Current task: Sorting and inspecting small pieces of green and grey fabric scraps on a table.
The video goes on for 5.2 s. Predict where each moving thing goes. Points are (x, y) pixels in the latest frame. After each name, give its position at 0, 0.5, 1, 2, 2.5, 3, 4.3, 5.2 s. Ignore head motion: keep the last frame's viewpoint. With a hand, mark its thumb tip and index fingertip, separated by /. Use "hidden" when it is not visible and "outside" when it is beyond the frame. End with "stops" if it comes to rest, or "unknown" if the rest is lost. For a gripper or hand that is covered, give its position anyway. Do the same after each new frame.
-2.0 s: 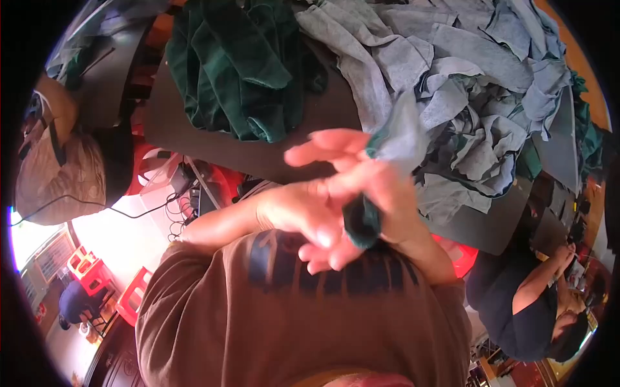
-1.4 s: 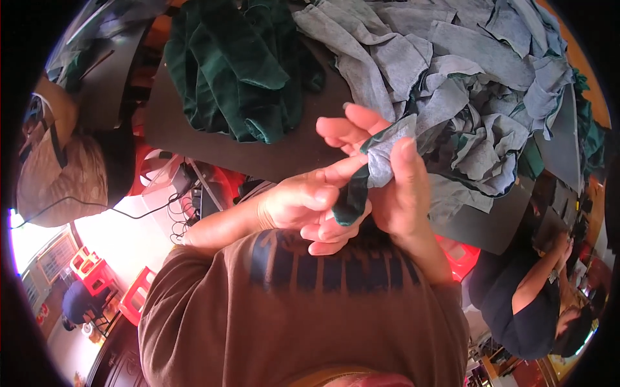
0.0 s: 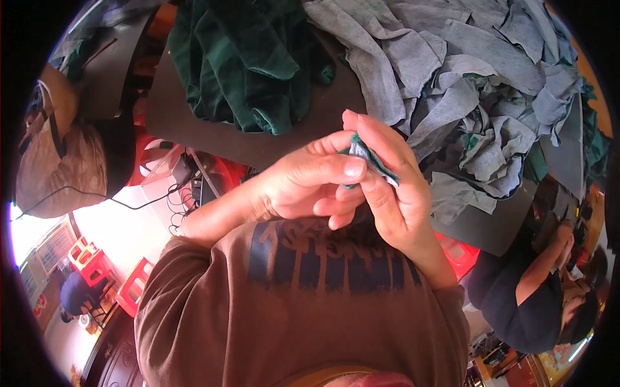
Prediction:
green velvet strip with grey backing: (368, 163) (359, 182) (374, 197) (386, 172) (382, 165) (373, 177) (381, 193) (382, 163)
left hand: (354, 162)/(380, 161) (356, 201)/(377, 181) (360, 197)/(374, 186) (381, 177)/(396, 148) (371, 172)/(388, 153) (359, 178)/(386, 161) (361, 181)/(371, 180) (346, 150)/(360, 145)
right hand: (366, 176)/(363, 120) (381, 192)/(383, 170) (387, 204)/(396, 193) (403, 187)/(413, 175) (394, 184)/(406, 165) (387, 192)/(399, 178) (392, 191)/(398, 182) (394, 185)/(415, 162)

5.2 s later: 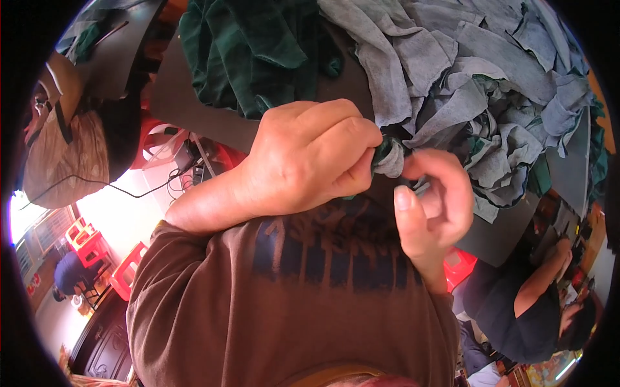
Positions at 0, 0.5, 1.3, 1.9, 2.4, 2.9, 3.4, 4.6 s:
green velvet strip with grey backing: (386, 158) (382, 162) (382, 176) (385, 191) (377, 179) (399, 165) (405, 195) hidden
green velvet strip with grey backing: (380, 56) (380, 56) (380, 56) (380, 56) (380, 56) (380, 56) (380, 56) (378, 73)
left hand: (350, 142)/(364, 138) (351, 157)/(367, 152) (365, 174)/(370, 162) (357, 155)/(358, 146) (368, 159)/(378, 139) (355, 216)/(357, 85) (328, 159)/(363, 139) (239, 33)/(236, 6)
right hand: (397, 181)/(419, 159) (378, 182)/(394, 169) (380, 173)/(383, 164) (410, 173)/(399, 162) (378, 186)/(382, 144) (423, 214)/(429, 168) (460, 252)/(476, 201) (428, 110)/(424, 93)

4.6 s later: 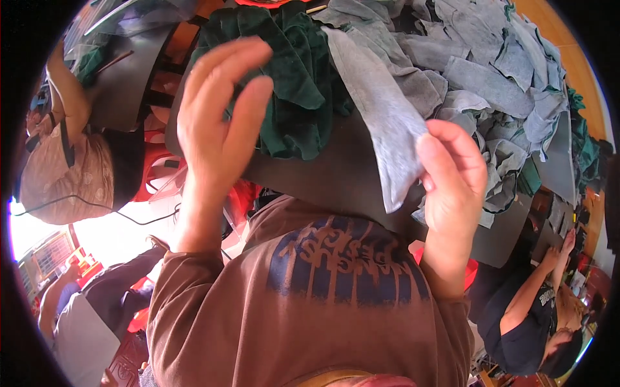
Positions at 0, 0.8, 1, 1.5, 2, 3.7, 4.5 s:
green velvet strip with grey backing: (386, 116) (393, 179) (400, 184) (401, 176) (399, 175) (414, 167) (418, 187)
left hand: (267, 81)/(262, 54) (399, 211)/(389, 191) (409, 224)/(395, 206) (387, 182)/(387, 186) (380, 200)/(380, 187) (378, 211)/(409, 182) (348, 240)/(412, 169)
right hand: (426, 144)/(422, 129) (415, 191)/(409, 181) (410, 192)/(404, 192) (425, 190)/(436, 184) (399, 198)/(406, 197) (445, 164)/(393, 141) (455, 170)/(378, 130)

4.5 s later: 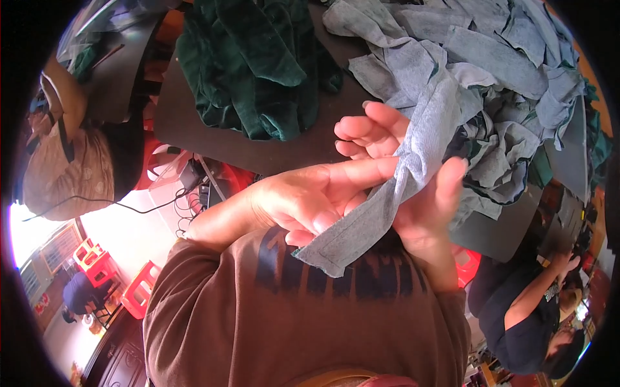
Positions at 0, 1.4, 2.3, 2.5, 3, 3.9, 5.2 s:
green velvet strip with grey backing: (409, 172) (381, 193) (376, 192) (372, 194) (377, 188) (378, 180) (376, 175)
left hand: (325, 233)/(406, 152) (336, 238)/(408, 187) (327, 192)/(415, 162) (328, 180)/(400, 172) (374, 220)/(391, 205) (373, 208)/(387, 182) (374, 188)/(385, 153)
right hand: (454, 154)/(365, 107) (415, 177)/(335, 147) (425, 163)/(362, 134) (410, 173)/(362, 136) (396, 199)/(385, 164) (399, 183)/(409, 170) (397, 186)/(399, 165)

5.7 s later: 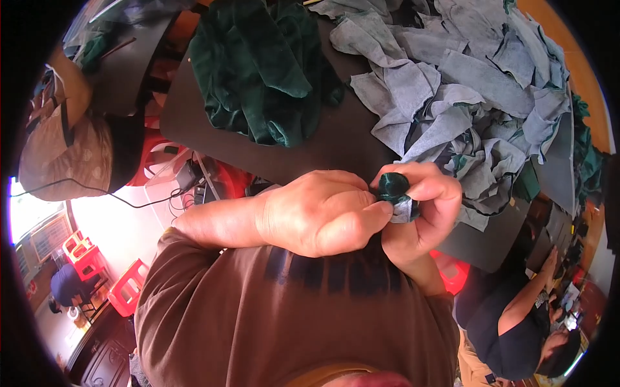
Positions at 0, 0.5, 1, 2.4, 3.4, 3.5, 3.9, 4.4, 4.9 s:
green velvet strip with grey backing: (397, 196) (364, 214) (401, 165) (422, 200) (423, 160) (427, 165) (424, 190) (417, 174) (410, 180)
left hand: (366, 223)/(381, 211) (375, 189)/(374, 171) (327, 117)/(332, 141) (369, 198)/(393, 198) (374, 256)/(410, 177) (375, 258)/(416, 171) (362, 276)/(419, 188) (380, 253)/(407, 175) (381, 264)/(399, 191)
right hand: (389, 198)/(416, 187) (388, 201)/(393, 166) (467, 178)/(448, 147) (429, 212)/(414, 182) (430, 175)/(378, 165) (451, 184)/(380, 161) (474, 174)/(389, 134) (403, 170)/(356, 159) (481, 160)/(380, 108)

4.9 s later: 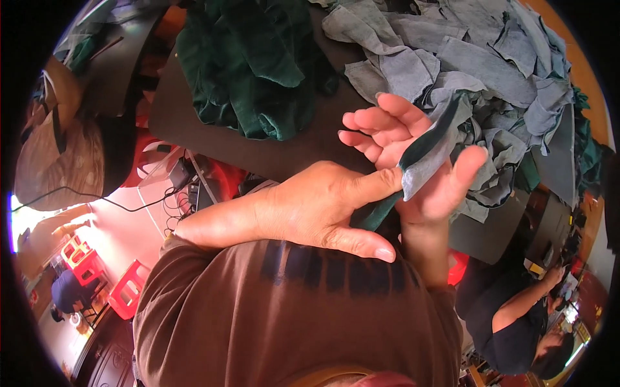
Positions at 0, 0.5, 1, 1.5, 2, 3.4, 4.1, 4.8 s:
green velvet strip with grey backing: (412, 172) (385, 176) (389, 174) (373, 188) (365, 199) (383, 169) (396, 181) (386, 229)
left hand: (383, 262)/(400, 184) (342, 154)/(387, 192) (363, 173)/(397, 197) (366, 199)/(380, 200) (364, 226)/(381, 208) (368, 168)/(383, 143) (366, 251)/(358, 236) (386, 200)/(382, 169)
right hand: (487, 152)/(379, 96) (397, 169)/(338, 144) (432, 164)/(390, 117) (370, 219)/(355, 148) (383, 202)/(383, 185) (382, 187)/(396, 164) (392, 192)/(422, 175) (399, 190)/(373, 161)

